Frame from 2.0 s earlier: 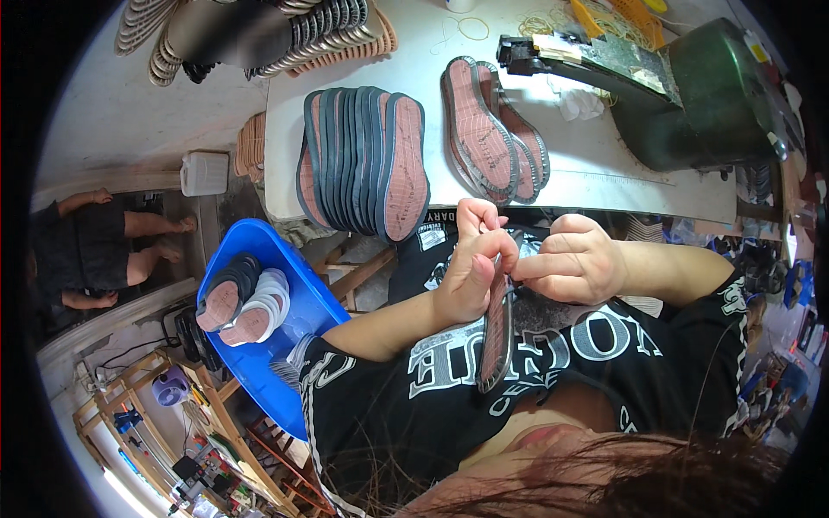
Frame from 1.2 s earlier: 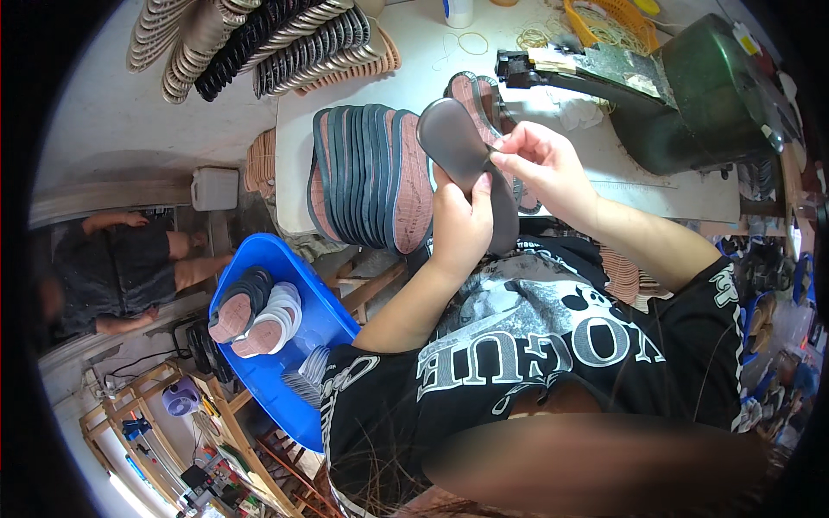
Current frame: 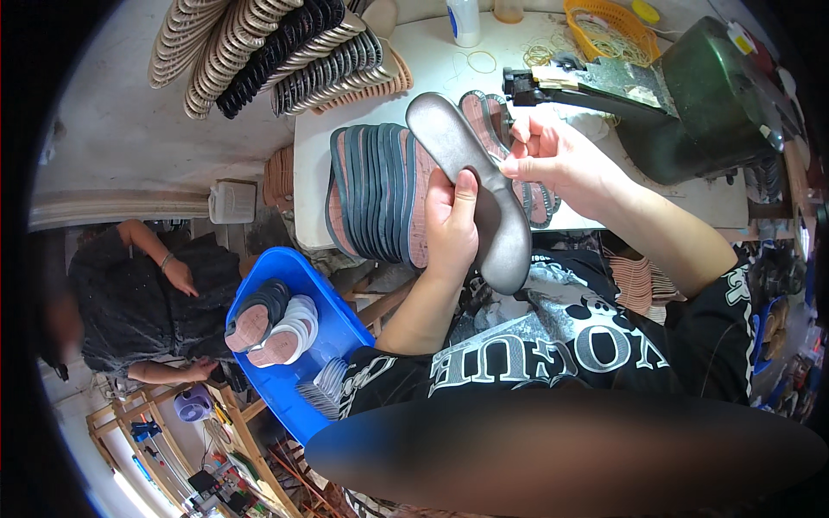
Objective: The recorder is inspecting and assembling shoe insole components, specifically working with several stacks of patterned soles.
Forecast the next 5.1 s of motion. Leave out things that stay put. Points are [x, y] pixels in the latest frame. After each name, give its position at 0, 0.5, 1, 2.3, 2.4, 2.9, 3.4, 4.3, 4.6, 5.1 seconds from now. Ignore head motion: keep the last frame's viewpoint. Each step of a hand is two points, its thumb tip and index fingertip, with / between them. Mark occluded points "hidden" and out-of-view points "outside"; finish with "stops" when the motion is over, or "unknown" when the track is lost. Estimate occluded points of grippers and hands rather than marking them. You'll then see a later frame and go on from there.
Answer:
pink insole with dark trim: [477, 188] [505, 198] [631, 233] [625, 158] [629, 141] [690, 78] [664, 35] [601, 20] [589, 9] [540, 15]
left hand: [465, 174]/[469, 155] [491, 213]/[472, 174] [511, 262]/[515, 219] [497, 212]/[496, 197] [501, 200]/[501, 186] [533, 177]/[521, 167] [505, 148]/[520, 142] [512, 51]/[505, 54] [509, 35]/[494, 43] [437, 53]/[450, 52]
right hand: [506, 167]/[520, 147] [515, 202]/[525, 172] [524, 234]/[508, 203] [540, 203]/[533, 191] [543, 209]/[540, 176] [559, 173]/[551, 136] [555, 193]/[530, 200] [563, 161]/[539, 164] [566, 147]/[543, 159] [517, 204]/[516, 223]

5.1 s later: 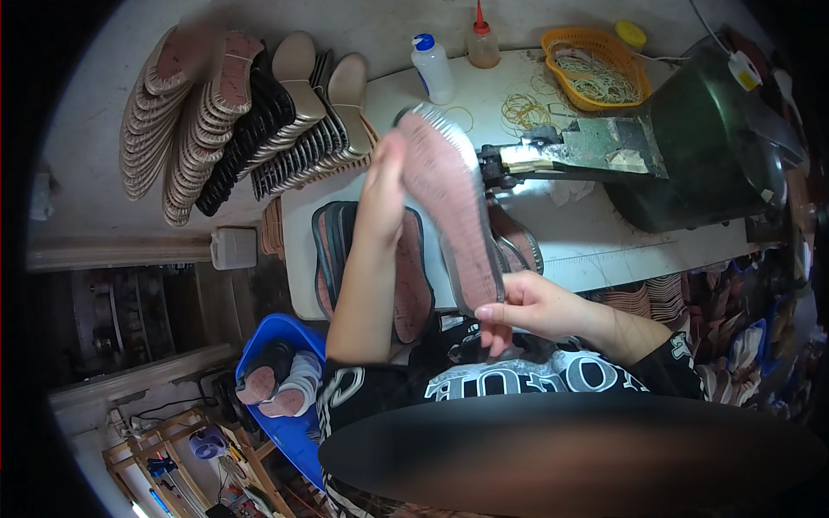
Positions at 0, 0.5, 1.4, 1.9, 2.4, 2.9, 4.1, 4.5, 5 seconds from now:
pink insole with dark trim: [453, 207] [467, 318] [438, 258] [447, 259] stops
pink insole with dark trim: [412, 275] [412, 275] [412, 275] [405, 278] [430, 290] [506, 291] [514, 167] [509, 156] [497, 133]
left hand: [396, 137]/[413, 126] [418, 288]/[384, 264] [404, 287]/[393, 293] [423, 295]/[407, 261] [434, 288]/[379, 238] [497, 248]/[500, 225] [497, 111]/[480, 124] [497, 92]/[452, 69] [491, 152]/[486, 128]
right hand: [484, 307]/[485, 319] [481, 276]/[497, 248] [464, 289]/[457, 270] [476, 299]/[469, 294] [471, 291]/[459, 262] [508, 273]/[489, 270] [529, 225]/[513, 225] [516, 207]/[499, 218] [526, 165]/[495, 177]

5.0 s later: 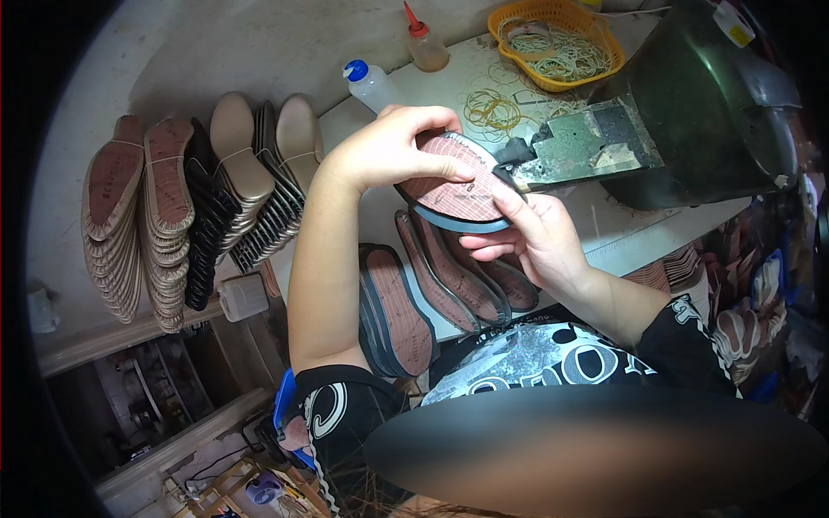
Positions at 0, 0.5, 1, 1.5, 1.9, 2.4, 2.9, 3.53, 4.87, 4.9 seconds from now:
pink insole with dark trim: [456, 181] [440, 208] [435, 209] [492, 255] [499, 232] [491, 209] [465, 168] [451, 186] [464, 220] [458, 235]
left hand: [463, 177]/[453, 148] [460, 191]/[438, 180] [455, 171]/[439, 174] [479, 176]/[458, 213] [486, 194]/[443, 217] [450, 148]/[426, 179] [452, 141]/[440, 79] [453, 172]/[436, 168] [417, 138]/[424, 169] [402, 147]/[419, 174]
right hand: [503, 189]/[472, 205] [503, 185]/[482, 206] [491, 176]/[478, 202] [498, 264]/[486, 263] [499, 213]/[492, 217] [517, 281]/[508, 289] [486, 210]/[468, 218] [496, 179]/[470, 195] [487, 238]/[469, 234] [477, 255]/[462, 248]

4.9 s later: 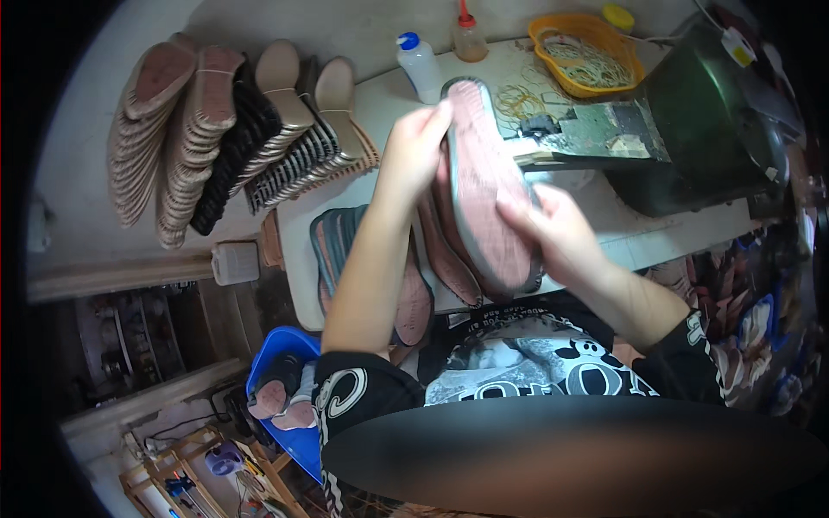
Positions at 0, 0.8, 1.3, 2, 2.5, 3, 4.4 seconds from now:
pink insole with dark trim: [487, 188] [448, 253] stops
pink insole with dark trim: [413, 295] [406, 256] [487, 268] [494, 211] [511, 171] [505, 159] [467, 158]
left hand: [449, 105]/[458, 133] [407, 290]/[391, 265] [465, 246]/[475, 228] [522, 206]/[497, 180] [501, 111]/[473, 120] [487, 71]/[433, 63] [490, 142]/[473, 132]
right hand: [506, 202]/[489, 200] [489, 298]/[482, 266] [527, 288]/[497, 285] [508, 251]/[513, 255] [536, 214]/[517, 212] [522, 200]/[499, 207] [527, 150]/[503, 159]

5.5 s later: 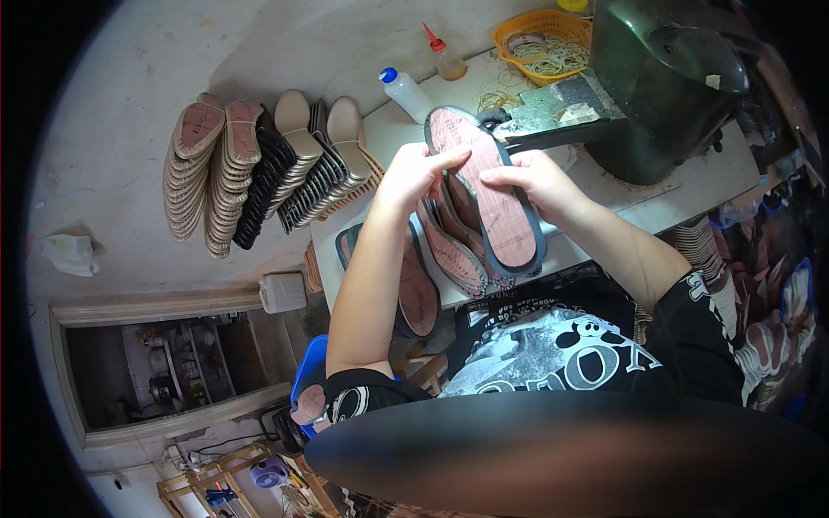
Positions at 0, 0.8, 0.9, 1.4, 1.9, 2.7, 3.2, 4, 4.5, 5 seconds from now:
pink insole with dark trim: [488, 188] [476, 150] [477, 150] [468, 156] [427, 200] [507, 184] [461, 217] [460, 258] stops
pink insole with dark trim: [416, 285] [416, 285] [416, 285] [416, 285] [416, 285] [416, 285] [416, 285] [405, 258] [446, 248] [491, 241]
left hand: [470, 152]/[440, 170] [441, 110]/[436, 136] [440, 103]/[427, 121] [463, 141]/[457, 139] [459, 156]/[444, 167] [467, 124]/[445, 162] [389, 221]/[380, 218] [430, 285]/[410, 258] [431, 282]/[412, 250] [491, 227]/[487, 204]
right hand: [487, 176]/[485, 187] [487, 175]/[476, 188] [481, 168]/[469, 176] [480, 144]/[465, 167] [478, 135]/[467, 157] [531, 192]/[517, 199] [460, 249]/[461, 236] [503, 270]/[498, 254] [482, 284]/[468, 249] [519, 243]/[499, 251]

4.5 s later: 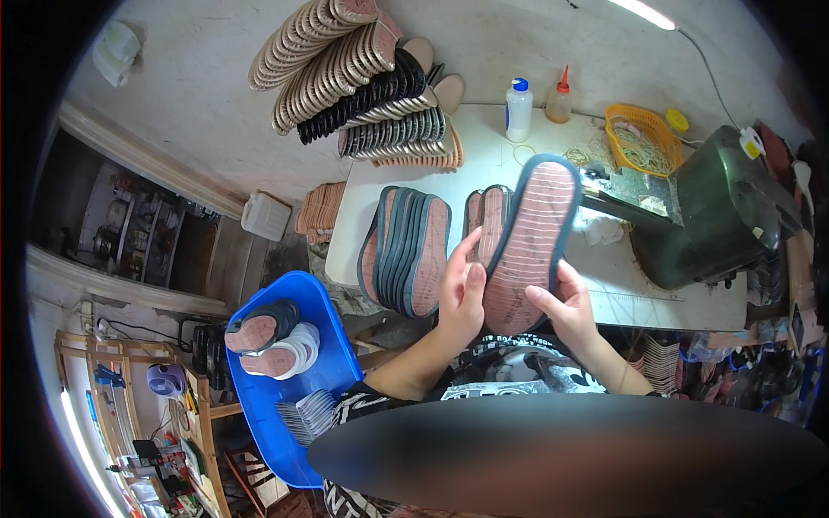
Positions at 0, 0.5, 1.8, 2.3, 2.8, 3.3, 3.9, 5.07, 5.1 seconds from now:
pink insole with dark trim: [531, 243] [568, 258] [565, 188] [560, 177] [552, 168] [530, 182] [572, 227] [570, 178] [572, 178]
left hand: [490, 268]/[478, 232] [567, 248]/[566, 230] [566, 144]/[542, 149] [561, 182]/[557, 162] [558, 175]/[547, 167] [545, 175]/[530, 176] [566, 198]/[538, 215] [556, 178]/[570, 154] [559, 182]/[568, 163]
right hand: [531, 292]/[529, 258] [578, 273]/[551, 273] [567, 238]/[551, 247] [572, 197]/[549, 201] [579, 191]/[555, 190] [577, 183]/[558, 196] [569, 222]/[557, 221] [568, 200]/[557, 203] [568, 198]/[557, 200]

